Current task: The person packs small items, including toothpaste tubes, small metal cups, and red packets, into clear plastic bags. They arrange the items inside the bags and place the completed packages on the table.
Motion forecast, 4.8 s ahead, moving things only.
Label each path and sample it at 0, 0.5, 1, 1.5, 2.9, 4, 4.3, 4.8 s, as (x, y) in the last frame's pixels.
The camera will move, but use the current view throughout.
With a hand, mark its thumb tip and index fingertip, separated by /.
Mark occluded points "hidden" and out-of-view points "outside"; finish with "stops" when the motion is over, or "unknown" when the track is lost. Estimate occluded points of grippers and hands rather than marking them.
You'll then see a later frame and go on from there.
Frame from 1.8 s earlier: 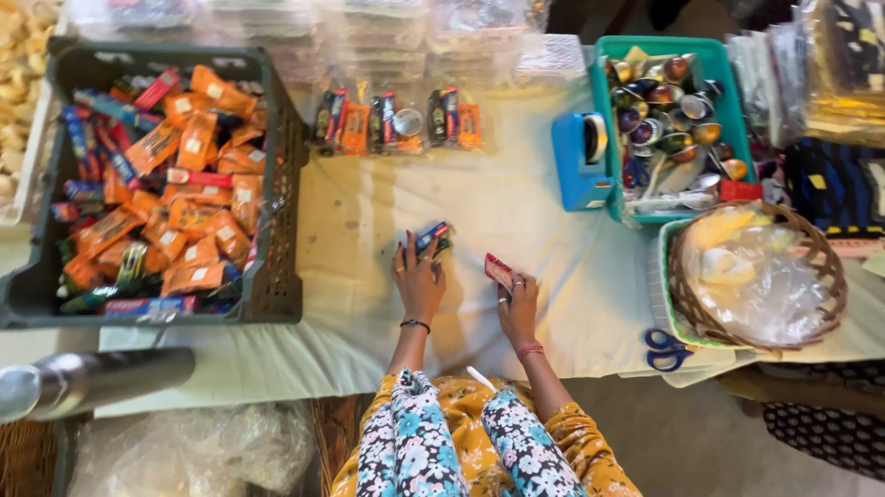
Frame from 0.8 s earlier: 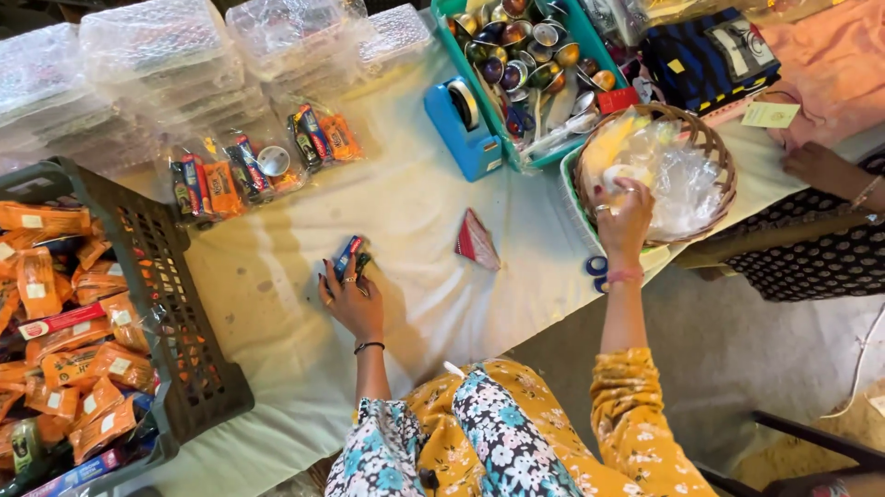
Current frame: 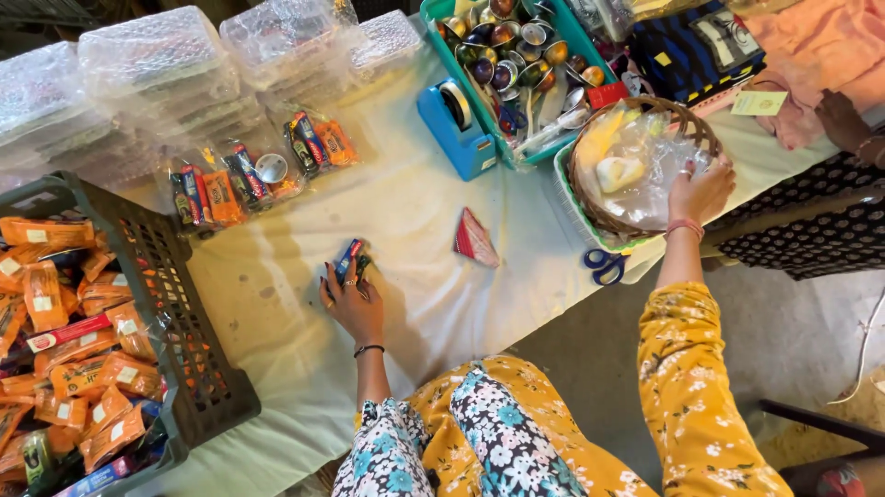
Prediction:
blue Colgate toothpaste box: (347, 258) (345, 257) (348, 255) (334, 265) (289, 297) stops
small dark green bottle: (362, 264) (365, 262) (365, 266) hidden (344, 282) (350, 280) (400, 250) (389, 229)
clear plastic bag: hidden (679, 161) (676, 160) (606, 180) (347, 265) (287, 271) (307, 252) (327, 261)
left hand: (364, 282)/(352, 260) (367, 282)/(355, 260) (365, 283)/(355, 261) (370, 278)/(349, 264) (312, 263)/(314, 255) (290, 274)/(299, 266) (314, 269)/(314, 265) (347, 268)/(338, 266)
right hand: (691, 164)/(719, 155) (693, 164)/(712, 162) (706, 161)/(713, 166) (622, 191)/(627, 190) (400, 242)/(395, 256) (381, 276)/(379, 261) (418, 248)/(424, 239) (427, 219)/(437, 198)

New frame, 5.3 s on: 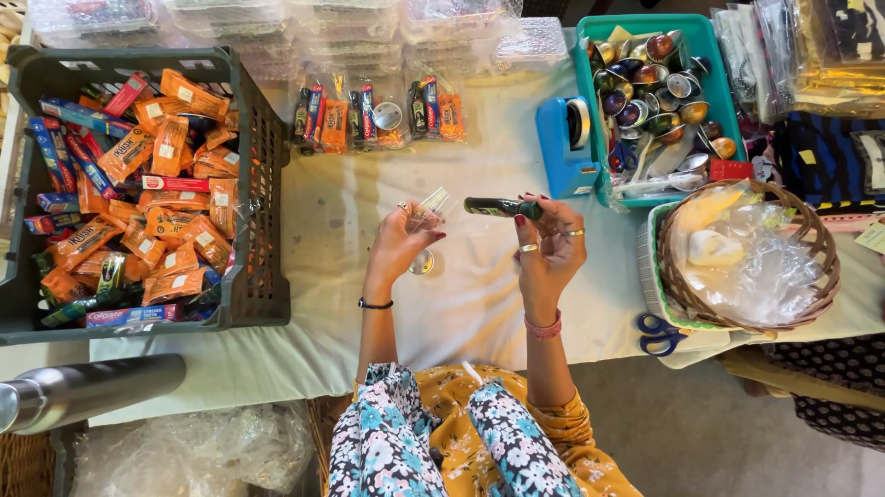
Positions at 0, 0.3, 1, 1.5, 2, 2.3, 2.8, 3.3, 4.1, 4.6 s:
small dark green bottle: (501, 208) (509, 211) (485, 216) (491, 225) (485, 228) (500, 227) (494, 234) (491, 232) (446, 255) (451, 247)
clear plastic bag: (430, 211) (431, 209) (442, 231) (453, 235) (450, 238) (450, 241) (453, 243) (455, 253) (458, 272) (463, 276)
left hand: (440, 231)/(431, 221) (442, 229)/(429, 217) (456, 246)/(451, 230) (470, 248)/(474, 226) (455, 229)/(462, 223) (459, 245)/(465, 223) (453, 227)/(461, 231) (470, 261)/(480, 233) (475, 252)/(468, 204) (458, 264)/(451, 251)
right hand: (522, 219)/(545, 202) (524, 219)/(546, 202) (505, 217)/(521, 198) (507, 221)/(518, 203) (508, 221)/(519, 202) (524, 216)/(535, 199) (518, 218)/(528, 201) (515, 216)/(525, 200) (475, 225)/(482, 231) (483, 224)/(480, 224)

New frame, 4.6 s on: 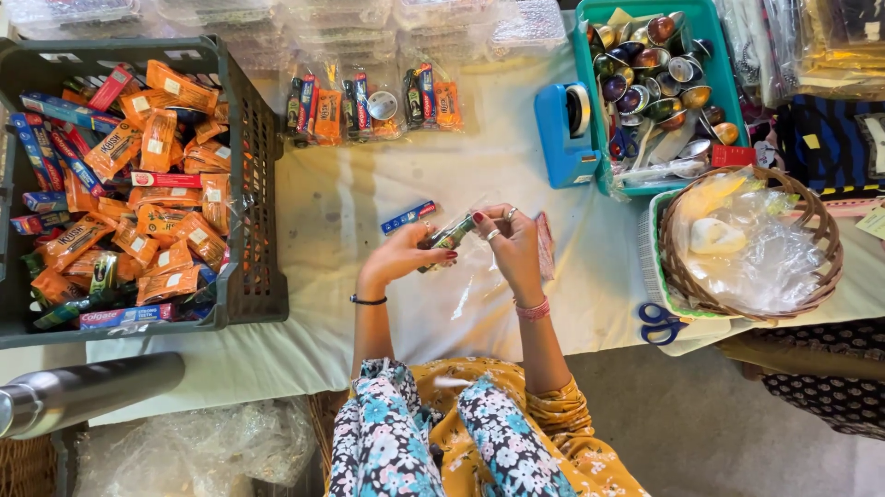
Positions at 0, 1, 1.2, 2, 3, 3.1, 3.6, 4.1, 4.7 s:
blue Colgate toothpaste box: (408, 217) (408, 217) (400, 212) (460, 185) (502, 174) (496, 174) (461, 193) (447, 210) (438, 236)
small dark green bottle: (445, 240) (361, 209) (358, 213) (386, 208) (412, 220) (416, 222) (425, 227) (422, 236) (427, 235)
clear plastic bag: (459, 269) (396, 222) (381, 214) (403, 210) (424, 227) (430, 228) (430, 241) (436, 245) (441, 250)
left hand: (453, 257)/(446, 243) (380, 229)/(372, 224) (376, 226)/(367, 220) (405, 217)/(398, 213) (432, 242)/(419, 224) (435, 245)/(423, 227) (440, 250)/(439, 228) (440, 248)/(439, 238) (447, 258)/(446, 235)
right hand: (478, 216)/(476, 215) (472, 208)/(472, 199) (428, 227)/(424, 196) (495, 195)/(496, 183) (503, 195)/(568, 152) (499, 196)/(564, 153) (493, 200)/(521, 166) (491, 207)/(501, 184) (474, 211)/(483, 206)

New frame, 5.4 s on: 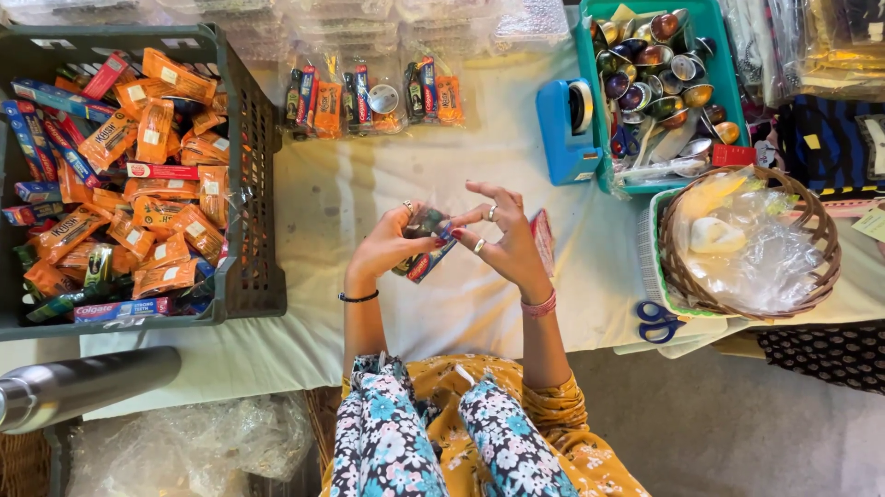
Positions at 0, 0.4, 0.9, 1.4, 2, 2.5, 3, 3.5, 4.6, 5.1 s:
blue Colgate toothpaste box: (433, 254) (430, 255) (420, 236) (400, 217) (342, 230) (394, 224) (425, 224) (424, 234) (425, 251) (420, 239)
small dark green bottle: (419, 232) (416, 239) (402, 235) (383, 222) (324, 233) (374, 219) (407, 226) (404, 235) (408, 248) (404, 245)
small metal cup: (416, 256) (416, 256) (416, 256) (416, 256) (416, 256) (452, 226) (462, 197) (439, 237) (430, 272) (419, 259)
clear plastic bag: (440, 257) (442, 255) (426, 226) (399, 204) (323, 214) (387, 230) (418, 235) (424, 246) (428, 259) (424, 247)
left hand: (441, 241)/(440, 221) (444, 247)/(445, 221) (423, 221)/(428, 208) (395, 201)/(397, 183) (336, 206)/(330, 194) (403, 226)/(394, 210) (428, 240)/(421, 219) (427, 250)/(421, 233) (430, 259)/(433, 239) (421, 247)/(424, 234)
right hand: (458, 236)/(458, 217) (463, 228)/(458, 209) (468, 215)/(482, 185) (425, 237)/(441, 229) (431, 235)/(435, 226) (468, 230)/(467, 223) (485, 207)/(492, 201) (460, 233)/(457, 228) (451, 269)/(450, 255) (456, 245)/(448, 226)

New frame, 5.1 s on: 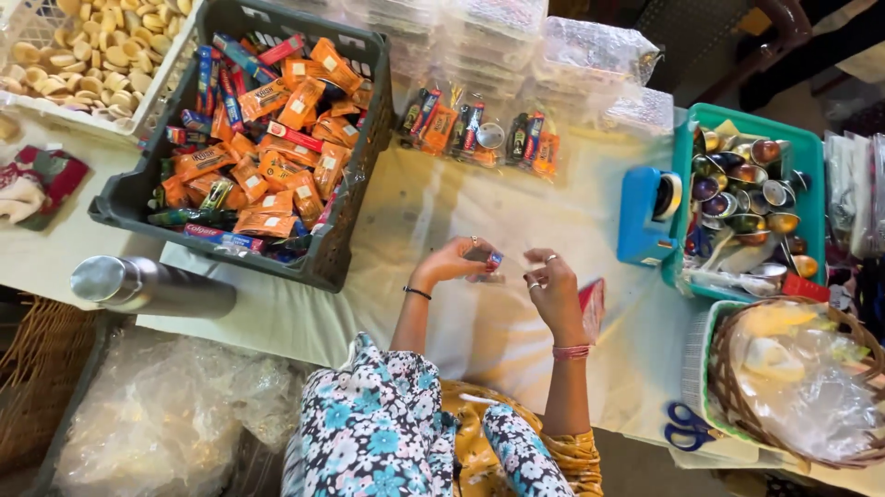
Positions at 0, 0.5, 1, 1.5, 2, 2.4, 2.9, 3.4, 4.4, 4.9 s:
blue Colgate toothpaste box: (492, 261) (493, 267) (495, 274) (484, 272) (474, 278) (476, 276) (477, 275) (476, 279) (467, 219) (435, 107)
small dark green bottle: (476, 262) (477, 271) (482, 276) (469, 272) (462, 278) (464, 277) (466, 277) (465, 279) (454, 218) (423, 103)
small metal cup: (494, 277) (505, 280) (514, 284) (500, 293) (492, 292) (497, 291) (498, 291) (497, 297) (488, 235) (447, 131)
clear plastic bag: (494, 269) (497, 271) (503, 273) (492, 271) (484, 275) (487, 274) (488, 274) (489, 279) (478, 215) (439, 117)
left hand: (491, 269)/(497, 258) (487, 260)/(495, 243) (493, 266)/(499, 256) (486, 245)/(491, 248) (476, 241)/(480, 245) (469, 242)/(472, 245) (467, 246)/(469, 243) (468, 249)/(467, 250) (474, 235)/(470, 227) (440, 126)/(435, 115)
right hand: (528, 277)/(528, 257) (518, 278)/(515, 272) (529, 268)/(522, 261) (523, 263)/(518, 264) (507, 287)/(502, 277) (520, 278)/(514, 279) (519, 289)/(522, 278) (513, 287)/(513, 284) (543, 274)/(536, 272) (541, 281)/(535, 278)

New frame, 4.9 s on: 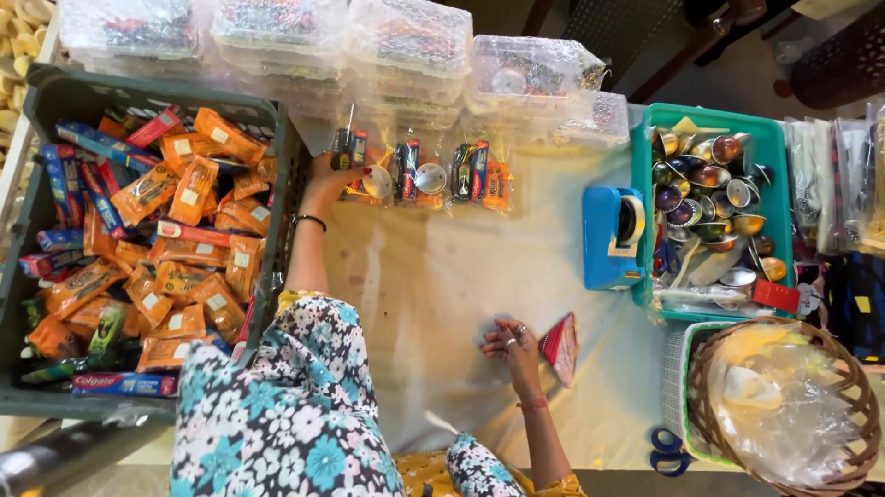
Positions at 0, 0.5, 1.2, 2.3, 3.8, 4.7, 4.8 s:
orange sachet: (189, 251) (189, 251) (189, 251) (189, 232) (138, 235) (168, 232) (182, 224)
left hand: (367, 171)/(359, 157) (396, 167)/(362, 127) (416, 259)/(379, 219) (214, 251)/(156, 237) (128, 215)/(114, 239) (185, 243)/(135, 240) (190, 232)/(154, 216)

